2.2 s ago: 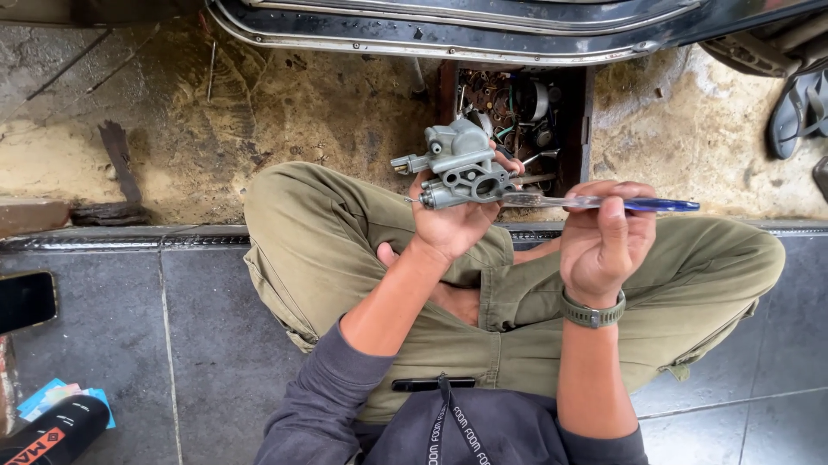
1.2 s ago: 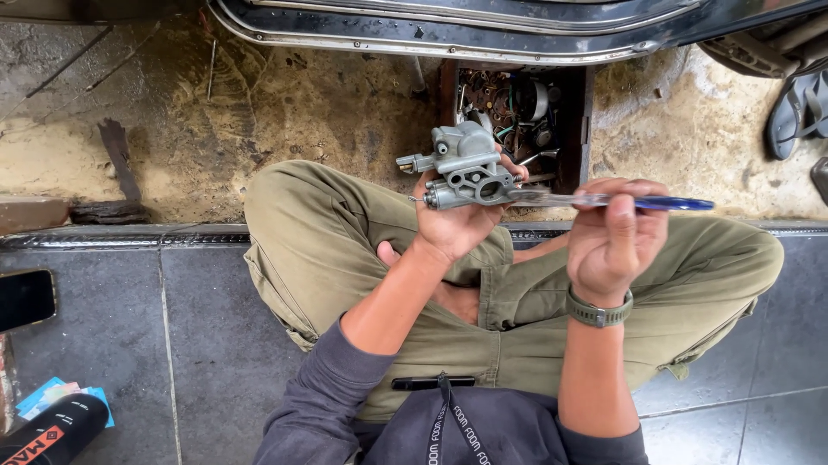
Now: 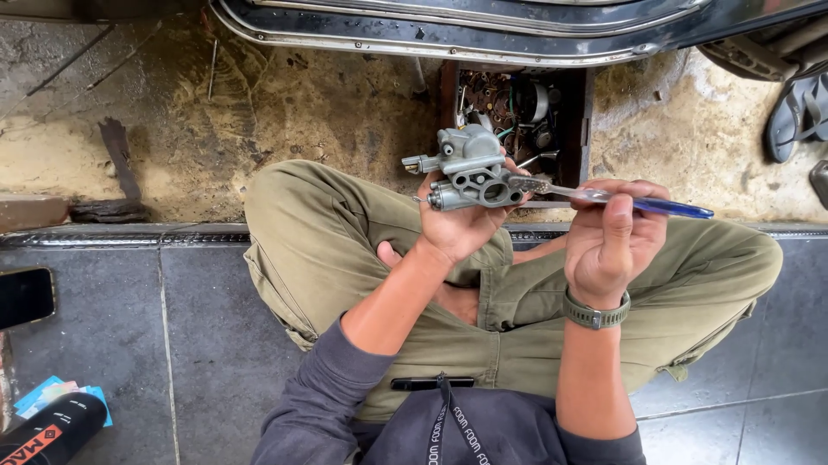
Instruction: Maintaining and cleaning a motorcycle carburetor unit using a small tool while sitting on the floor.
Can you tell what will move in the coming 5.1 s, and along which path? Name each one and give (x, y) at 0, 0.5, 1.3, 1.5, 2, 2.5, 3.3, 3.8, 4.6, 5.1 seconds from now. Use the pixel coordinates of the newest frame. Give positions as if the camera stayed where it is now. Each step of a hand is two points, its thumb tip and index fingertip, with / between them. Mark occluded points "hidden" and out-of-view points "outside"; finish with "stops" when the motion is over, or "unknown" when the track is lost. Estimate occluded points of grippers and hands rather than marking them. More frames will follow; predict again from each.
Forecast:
grey metal carburetor: (470, 169) (475, 170) (486, 171) (486, 171) (487, 172) (486, 170) (470, 154) (469, 154) (465, 156) (458, 151)
blue and clear toothbrush: (611, 198) (585, 201) (569, 198) (602, 193) (582, 195) (577, 198) (563, 217) (564, 216) (566, 220) (545, 215)
left hand: (433, 158)/(500, 145) (435, 162)/(504, 148) (452, 153)/(489, 157) (448, 161)/(479, 162) (458, 149)/(485, 154) (453, 143)/(485, 149) (431, 146)/(467, 138) (429, 148)/(460, 129) (424, 146)/(449, 135) (418, 144)/(445, 130)
right hand: (629, 200)/(632, 193) (600, 200)/(603, 193) (582, 195)/(586, 190) (619, 190)/(619, 183) (597, 192)/(597, 183) (588, 194)/(588, 190) (559, 211)/(569, 214) (566, 210)/(574, 217) (567, 206)/(575, 218) (548, 212)/(554, 213)

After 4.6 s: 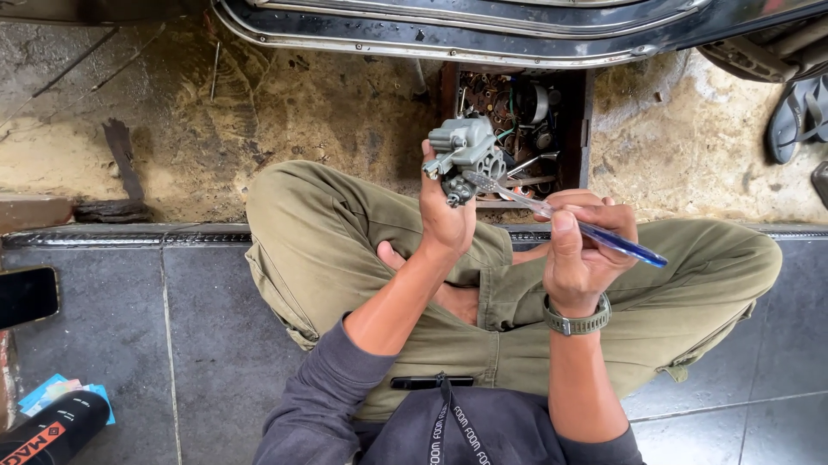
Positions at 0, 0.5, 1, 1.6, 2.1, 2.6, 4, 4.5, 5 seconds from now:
blue and clear toothbrush: (565, 220) (544, 215) (567, 215) (569, 210) (595, 210) (576, 213) (570, 221) (542, 219) (577, 218)
left hand: (424, 147)/(449, 137) (418, 146)/(444, 132) (415, 148)/(445, 139) (417, 157)/(443, 146) (404, 141)/(459, 122) (410, 142)/(459, 127) (408, 139)/(468, 128) (407, 137)/(470, 128) (417, 135)/(464, 128)
right hand: (566, 206)/(574, 218) (547, 212)/(553, 214) (573, 208)/(578, 208) (575, 202)/(582, 204) (598, 202)/(607, 205) (582, 211)/(592, 215) (573, 215)/(586, 226) (541, 214)/(555, 223) (577, 208)/(586, 214)

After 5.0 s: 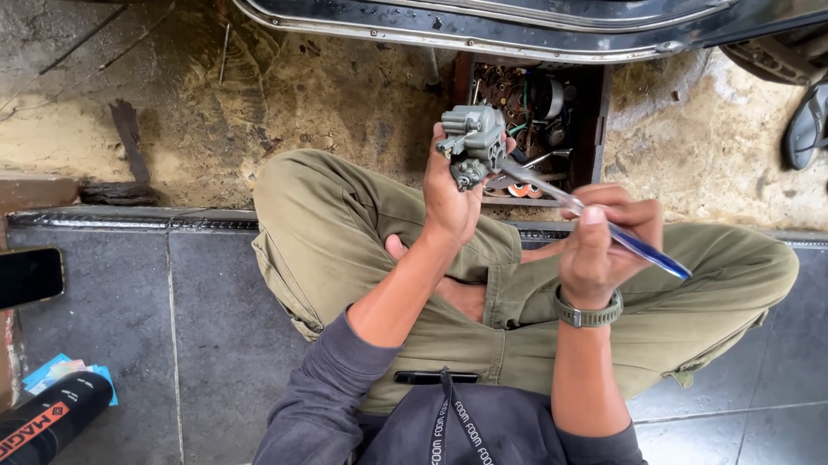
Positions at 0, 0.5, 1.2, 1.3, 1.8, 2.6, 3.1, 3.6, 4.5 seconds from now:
grey metal carburetor: (474, 143) (477, 147) (468, 144) (467, 144) (462, 145) (461, 162) (444, 169) (446, 160) (454, 166)
blue and clear toothbrush: (594, 218) (565, 212) (539, 210) (548, 212) (548, 217) (543, 229) (589, 198) (538, 212) (502, 196)
left hand: (432, 125)/(481, 120) (434, 132)/(494, 125) (422, 133)/(479, 126) (422, 131)/(482, 124) (419, 129)/(471, 120) (432, 139)/(473, 145) (410, 154)/(452, 156) (409, 136)/(458, 143) (426, 150)/(468, 155)
right hand: (595, 207)/(603, 215) (569, 204)/(580, 215) (548, 209)/(557, 220) (558, 213)/(564, 221) (555, 212)/(562, 223) (542, 236)/(535, 216) (598, 199)/(587, 190) (558, 240)/(534, 204) (502, 204)/(504, 195)

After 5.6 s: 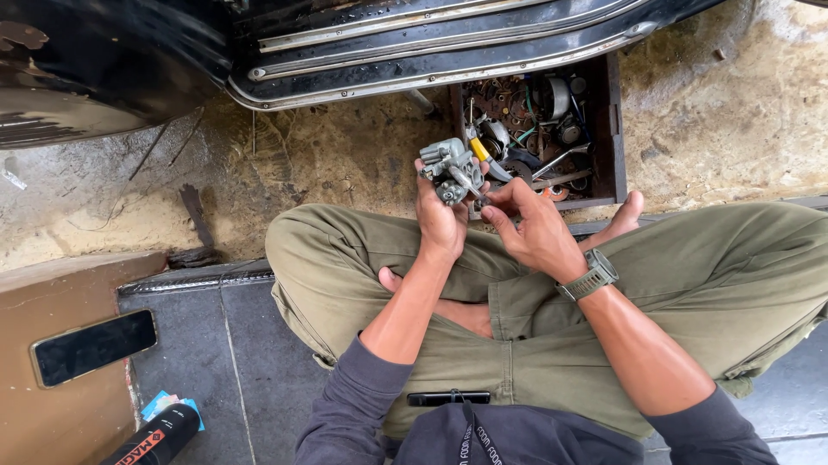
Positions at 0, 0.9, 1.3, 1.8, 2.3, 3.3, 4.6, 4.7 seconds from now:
grey metal carburetor: (452, 169) (451, 166) (458, 170) (471, 173) (468, 178) (459, 177) stops
blue and clear toothbrush: (492, 203) (493, 200) (497, 199) (507, 189) (505, 196) (512, 189) (495, 199) (495, 196)
left hand: (413, 162)/(455, 151) (418, 160)/(449, 153) (431, 158)/(456, 143) (438, 160)/(462, 147) (443, 162)/(461, 155) (423, 150)/(465, 151) stops
right hand: (487, 212)/(494, 203) (490, 207)/(490, 192) (491, 202)/(494, 188) (512, 191)/(505, 175) (500, 199)/(494, 188) (512, 191)/(511, 187) (489, 205)/(486, 196) (496, 203)/(487, 195)

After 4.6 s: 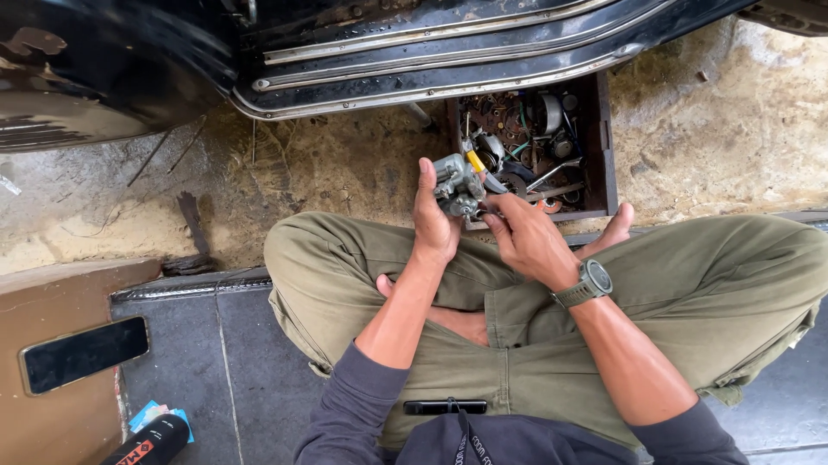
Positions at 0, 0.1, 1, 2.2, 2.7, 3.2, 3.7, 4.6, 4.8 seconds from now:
blue and clear toothbrush: (494, 211) (495, 207) (514, 194) (525, 188) (532, 187) (539, 182) (538, 185) (524, 203) (531, 197)
left hand: (422, 161)/(459, 161) (420, 164)/(454, 161) (426, 162)/(456, 164) (449, 161)/(463, 172) (432, 160)/(457, 165) (440, 164)/(459, 162) (431, 158)/(456, 160) (404, 158)/(463, 153) (401, 162)/(461, 145)
right hand: (488, 216)/(485, 207) (495, 214)/(486, 206) (514, 198)/(504, 183) (520, 192)/(517, 183) (527, 193)/(525, 187) (535, 188)/(533, 182) (533, 192)/(533, 185) (513, 207)/(510, 196) (523, 205)/(522, 196)

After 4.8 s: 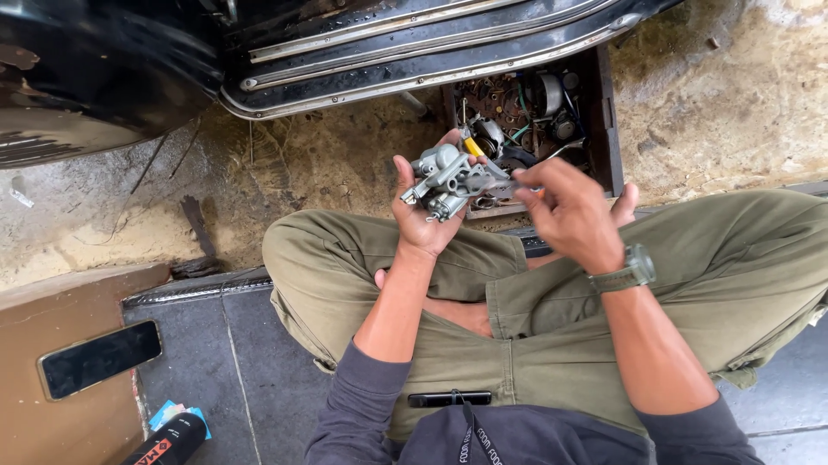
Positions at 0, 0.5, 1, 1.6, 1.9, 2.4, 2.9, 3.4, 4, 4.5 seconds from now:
grey metal carburetor: (441, 181) (441, 185) (443, 190) (446, 195) (446, 196) (444, 197) (448, 196) (454, 196) stops
blue and clear toothbrush: (528, 183) (529, 179) (511, 189) (518, 189) (519, 189) (531, 177) (523, 182) (523, 182) (544, 164) (523, 180)
left hand: (392, 154)/(454, 132) (395, 157)/(457, 135) (402, 158)/(466, 143) (407, 161)/(471, 149) (403, 162)/(469, 149) (401, 159)/(473, 147) (403, 160)/(468, 149) (414, 160)/(476, 150) (420, 155)/(483, 148) (427, 161)/(485, 153)
right hand: (520, 192)/(518, 182) (520, 187)/(520, 183) (503, 202)/(504, 198) (510, 196)/(510, 193) (512, 193)/(513, 192) (531, 177)/(529, 179) (518, 185)/(513, 180) (523, 184)/(521, 186) (541, 167)/(539, 162) (520, 181)/(518, 178)

